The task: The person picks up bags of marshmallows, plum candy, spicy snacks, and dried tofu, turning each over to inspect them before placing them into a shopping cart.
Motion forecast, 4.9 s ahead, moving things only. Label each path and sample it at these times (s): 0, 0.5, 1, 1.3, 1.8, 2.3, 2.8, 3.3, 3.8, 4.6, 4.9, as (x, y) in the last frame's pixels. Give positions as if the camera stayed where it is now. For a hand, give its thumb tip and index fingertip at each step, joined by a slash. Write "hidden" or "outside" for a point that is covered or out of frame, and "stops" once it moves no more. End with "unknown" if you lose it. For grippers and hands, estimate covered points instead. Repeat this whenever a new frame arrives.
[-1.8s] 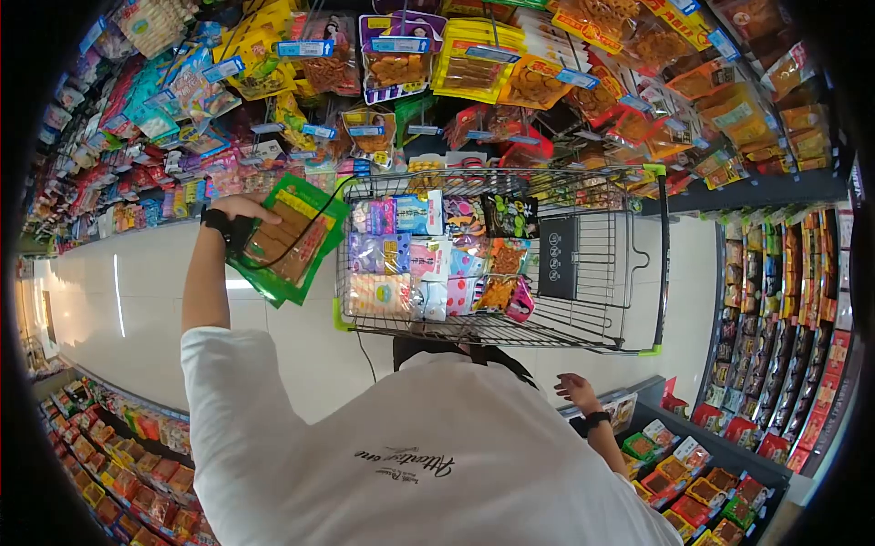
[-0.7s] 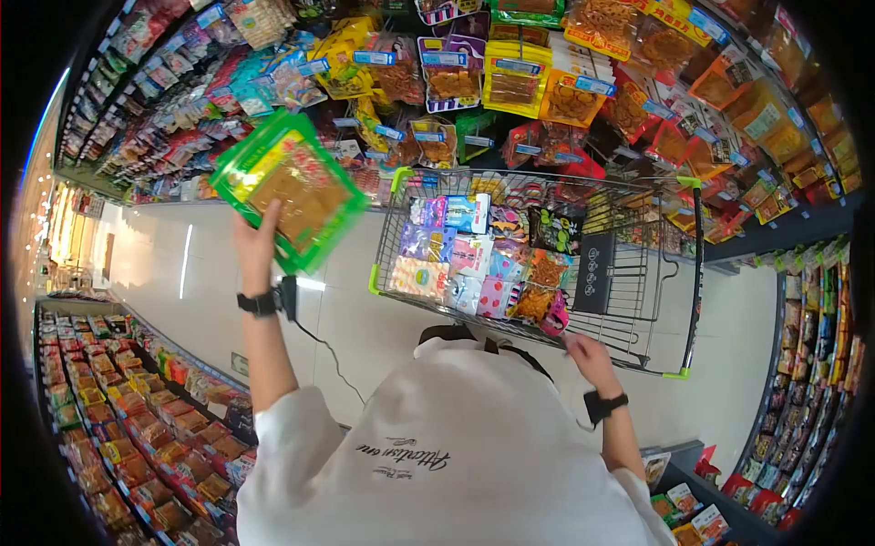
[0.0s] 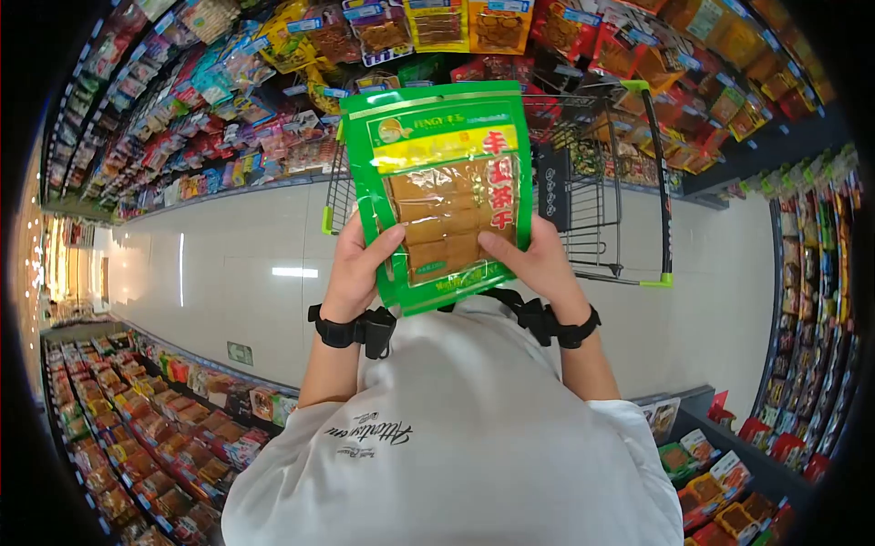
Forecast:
green bag of dried tofu: (440, 198) (472, 166) (416, 156) (426, 156) (450, 151) (367, 156) (332, 161) (326, 150) (357, 163) (351, 157) (351, 166)
green bag of dried tofu: (436, 194) (347, 154) (322, 149) (347, 146) (354, 128) (365, 146) (362, 139) (362, 126) (389, 151) (404, 160) (383, 150)
left hand: (394, 227)/(397, 197) (324, 180)/(329, 160) (303, 157)/(312, 145) (328, 147)/(338, 138) (320, 133)/(336, 122) (321, 143)/(346, 139) (323, 165)/(330, 145) (308, 156)/(317, 144) (335, 160)/(346, 153) (328, 153)/(339, 146) (342, 158)/(354, 147)
right hand: (485, 238)/(487, 214) (474, 202)/(479, 192) (427, 178)/(434, 168) (446, 170)/(453, 162) (467, 177)/(477, 168) (393, 168)/(404, 153) (356, 174)/(365, 147) (368, 165)/(373, 134) (395, 169)/(402, 143) (418, 171)/(424, 148) (389, 173)/(387, 165)

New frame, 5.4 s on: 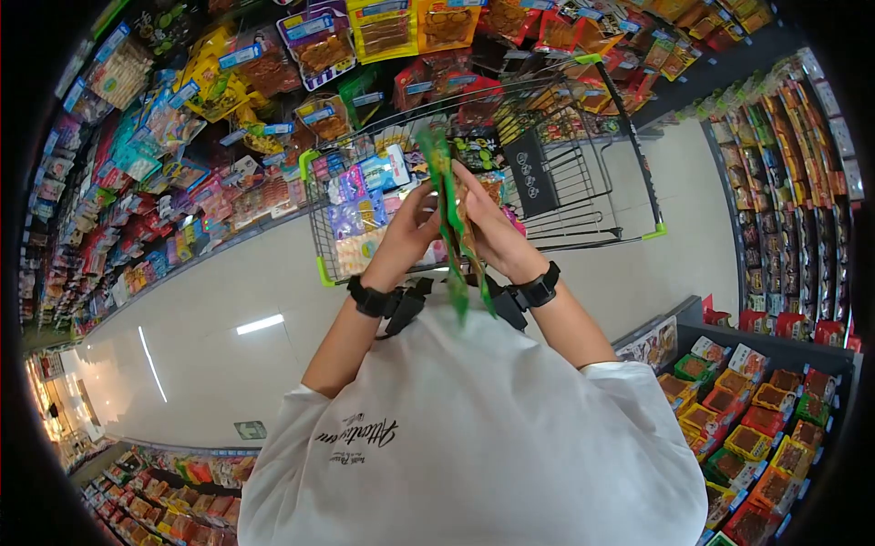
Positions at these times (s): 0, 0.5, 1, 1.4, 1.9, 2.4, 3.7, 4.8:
green bag of dried tofu: (444, 218) (437, 201) (549, 146) (601, 147) (591, 187) (589, 178) (540, 187) (462, 208)
green bag of dried tofu: (457, 216) (471, 195) (604, 186) (635, 183) (629, 185) (615, 179) (595, 184) (465, 210)
left hand: (442, 212)/(438, 181) (421, 208)/(433, 196) (547, 187)/(529, 162) (600, 178)/(581, 156) (588, 179)/(576, 163) (589, 176)/(571, 156) (521, 193)/(503, 173) (459, 236)/(457, 213)
right hand: (470, 193)/(456, 168) (506, 190)/(510, 164) (608, 198)/(600, 167) (644, 193)/(636, 169) (647, 191)/(633, 174) (639, 182)/(622, 170) (625, 171)/(600, 167) (541, 212)/(503, 195)

